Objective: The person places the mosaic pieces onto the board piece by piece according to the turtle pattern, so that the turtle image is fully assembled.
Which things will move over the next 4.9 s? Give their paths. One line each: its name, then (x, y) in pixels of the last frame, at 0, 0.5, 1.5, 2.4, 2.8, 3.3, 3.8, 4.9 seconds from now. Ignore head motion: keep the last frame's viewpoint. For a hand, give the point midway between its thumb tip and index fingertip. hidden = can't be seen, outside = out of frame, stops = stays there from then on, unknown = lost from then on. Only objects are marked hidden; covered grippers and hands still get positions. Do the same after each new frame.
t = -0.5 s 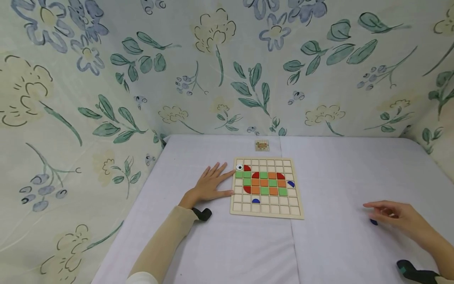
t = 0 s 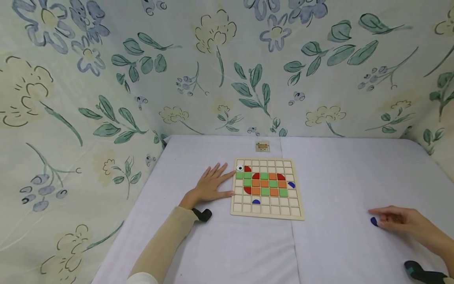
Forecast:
blue semicircle mosaic piece: (374, 222) (370, 220) (372, 220) (371, 223) (370, 222) (369, 220) (351, 210) (303, 199)
right hand: (379, 220) (379, 220) (378, 219) (378, 224) (377, 224) (374, 222) (358, 212) (308, 202)

